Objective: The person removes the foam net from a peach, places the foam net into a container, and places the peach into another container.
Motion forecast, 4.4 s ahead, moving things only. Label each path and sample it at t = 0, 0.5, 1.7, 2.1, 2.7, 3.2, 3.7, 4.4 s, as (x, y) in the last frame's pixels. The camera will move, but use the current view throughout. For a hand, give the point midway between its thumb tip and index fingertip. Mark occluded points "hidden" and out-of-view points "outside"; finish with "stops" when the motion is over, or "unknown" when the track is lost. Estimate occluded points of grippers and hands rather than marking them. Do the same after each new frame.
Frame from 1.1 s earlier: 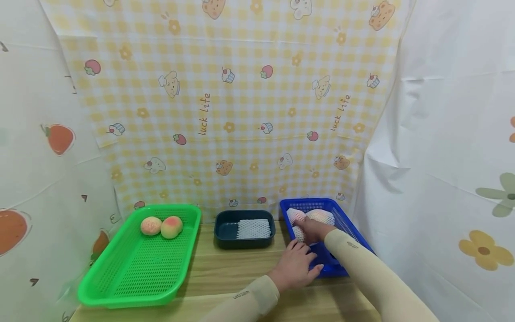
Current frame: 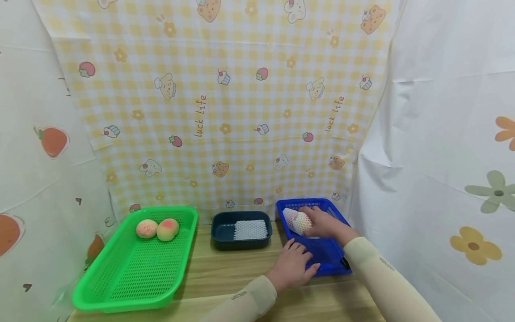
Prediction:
peach: (303, 223) (301, 224) (250, 247) (246, 255) (242, 279) stops
white foam net: (303, 223) (300, 224) (249, 247) (245, 255) (240, 279) (240, 279) (245, 279) (245, 279)
left hand: (314, 263) (294, 248) (220, 242) (219, 244) (222, 249) (224, 252) (226, 253) (226, 259)
right hand: (299, 224) (295, 226) (243, 251) (239, 260) (235, 282) (233, 281) (238, 265) (249, 263)

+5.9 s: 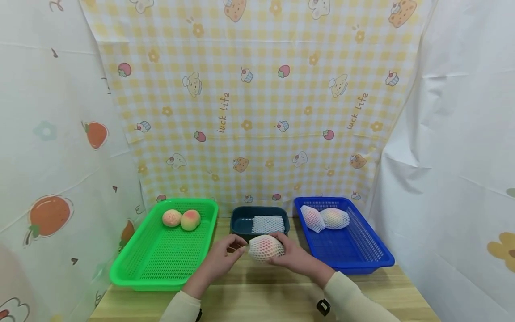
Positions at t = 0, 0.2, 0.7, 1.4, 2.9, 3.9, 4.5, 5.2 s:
peach: (266, 249) (268, 245) (267, 247) (261, 247) (250, 249) stops
white foam net: (266, 249) (268, 245) (265, 246) (261, 247) (264, 246) (269, 245) (267, 223) (262, 198)
left hand: (243, 249) (243, 248) (252, 249) (253, 250) (251, 249) (247, 249) stops
right hand: (264, 250) (265, 246) (262, 249) (257, 249) (265, 250) (269, 249) (275, 224) (266, 201)

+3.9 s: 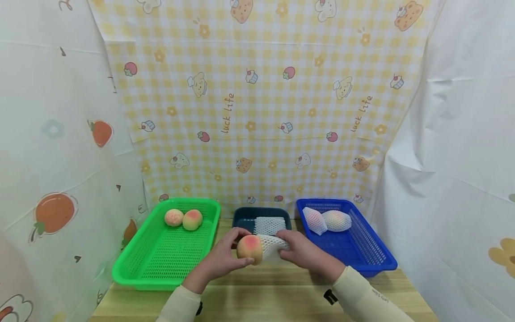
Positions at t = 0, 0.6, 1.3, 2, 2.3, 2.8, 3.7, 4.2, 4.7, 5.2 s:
peach: (250, 250) (249, 249) (249, 249) (249, 249) (249, 250) (249, 250) (247, 248) (248, 248) (251, 251) (233, 243)
white foam net: (272, 246) (270, 224) (265, 199) (262, 208) (262, 220) (265, 222) (263, 221) (266, 220) (272, 221) (272, 221)
left hand: (250, 249) (248, 250) (248, 249) (248, 249) (248, 249) (249, 249) (247, 248) (247, 249) (250, 251) (231, 242)
right hand: (272, 250) (278, 225) (269, 202) (267, 208) (266, 222) (265, 228) (265, 222) (267, 224) (273, 240) (276, 246)

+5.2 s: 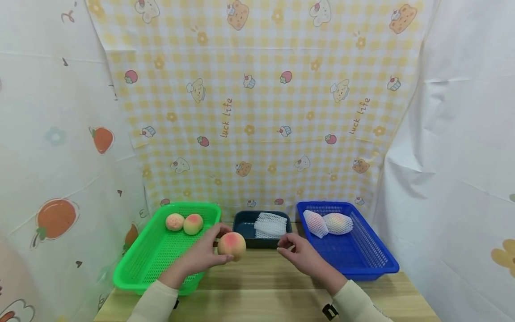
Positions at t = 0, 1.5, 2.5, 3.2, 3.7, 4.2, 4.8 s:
peach: (232, 246) (174, 223) (170, 224) (169, 233) stops
left hand: (230, 245) (171, 223) (164, 222) (167, 231) (167, 237) (167, 236) (184, 220)
right hand: (275, 249) (276, 261) (276, 265) stops

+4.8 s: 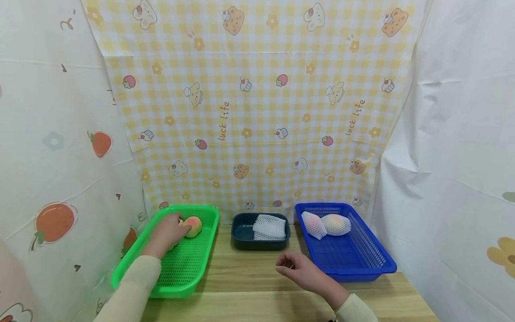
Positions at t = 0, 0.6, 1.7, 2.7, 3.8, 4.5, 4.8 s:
left hand: (182, 223) (226, 241) (302, 252) (331, 259) stops
right hand: (273, 269) (274, 267) (322, 250) (331, 242) (331, 216) (328, 222) (328, 224)

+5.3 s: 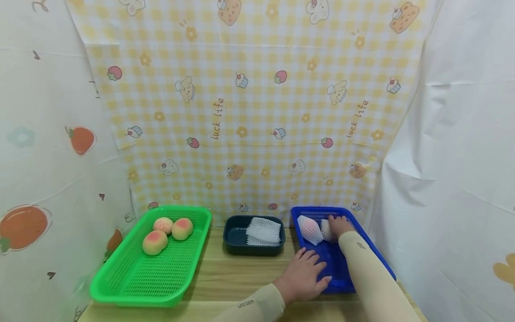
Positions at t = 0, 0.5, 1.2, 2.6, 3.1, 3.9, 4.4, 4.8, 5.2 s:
peach in white foam net: (331, 229) (331, 227) (332, 219) (301, 234) (274, 247) (256, 253) (253, 269) (252, 281) (252, 284)
left hand: (327, 273) (327, 273) (326, 274) (276, 249) (250, 253) (240, 250) stops
right hand: (330, 230) (330, 226) (331, 220) (300, 236) (270, 250) (252, 255) (251, 272) (249, 284) (249, 288)

